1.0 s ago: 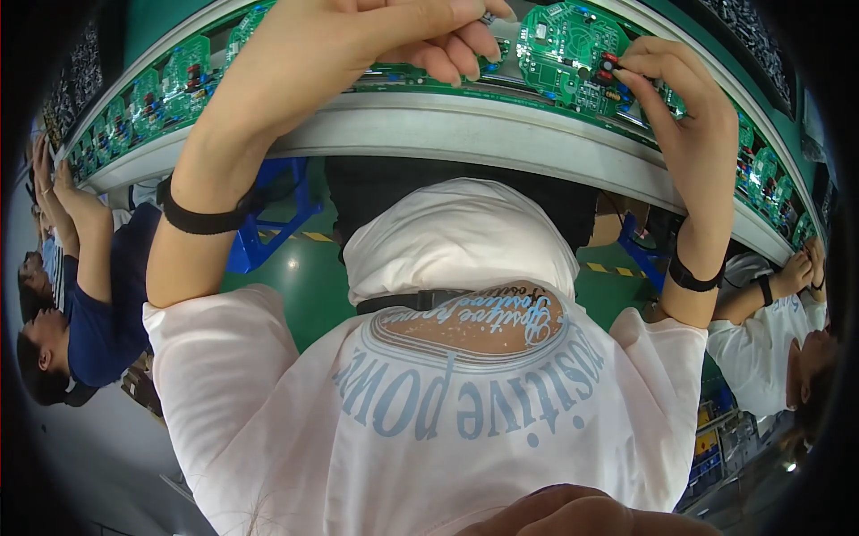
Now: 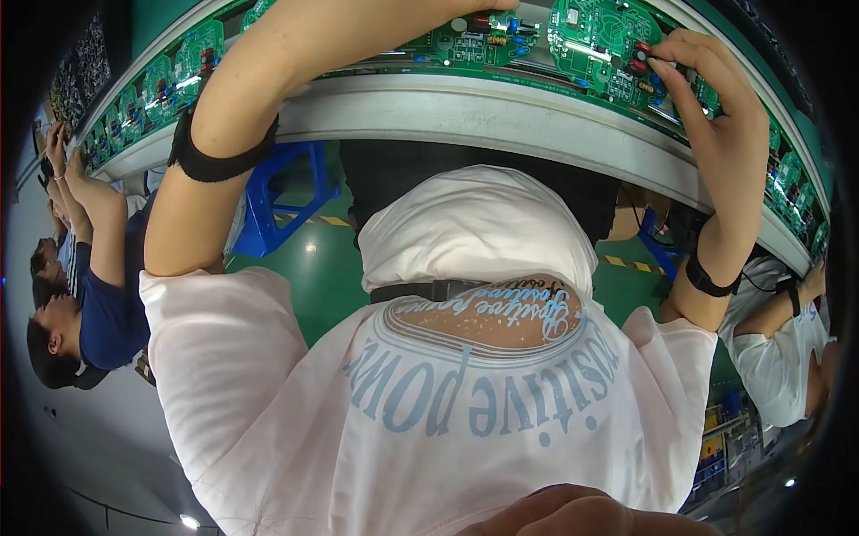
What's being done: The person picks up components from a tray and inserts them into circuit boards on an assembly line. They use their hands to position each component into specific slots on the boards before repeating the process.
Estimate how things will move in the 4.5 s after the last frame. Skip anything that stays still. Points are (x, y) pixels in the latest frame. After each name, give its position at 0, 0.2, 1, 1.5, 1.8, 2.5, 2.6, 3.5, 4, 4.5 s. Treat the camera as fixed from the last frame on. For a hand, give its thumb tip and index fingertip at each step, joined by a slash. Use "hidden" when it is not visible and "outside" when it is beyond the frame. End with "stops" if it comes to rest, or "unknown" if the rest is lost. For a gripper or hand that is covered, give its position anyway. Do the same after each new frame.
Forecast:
green circuit board: (463, 38) (463, 38) (463, 38) (463, 38) (463, 38) (397, 9) (405, 14) (465, 9) stops
green circuit board: hidden hidden hidden hidden hidden (243, 27) (251, 34) (315, 20) (353, 16) (353, 16)
left hand: outside outside (511, 2)/outside (525, 6)/outside outside (374, 41)/outside (384, 46)/outside outside unknown
right hand: (664, 69)/(664, 50) (668, 72)/(668, 53) (671, 74)/(669, 56) (676, 71)/(676, 56) (708, 87)/(712, 73) (748, 47)/(739, 18) unknown

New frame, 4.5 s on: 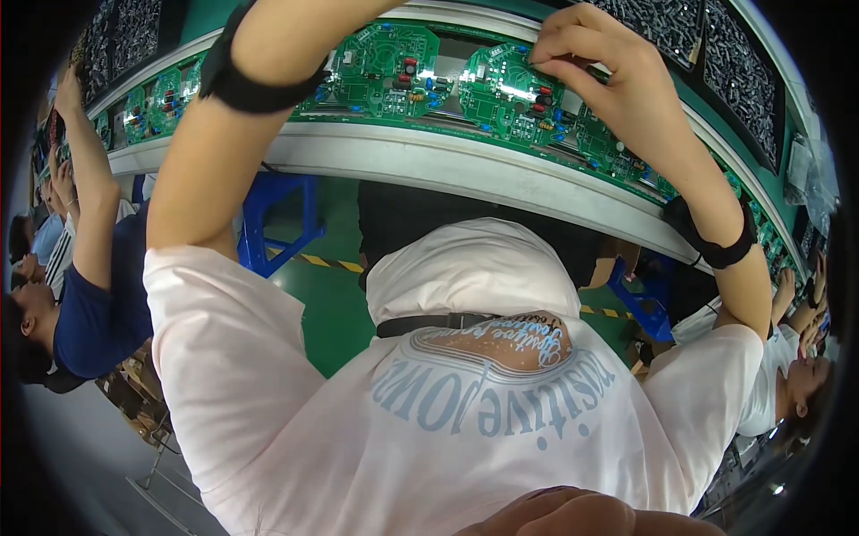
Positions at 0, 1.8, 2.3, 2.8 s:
left hand: outside (418, 35)/(424, 23) (409, 35)/(412, 25) outside

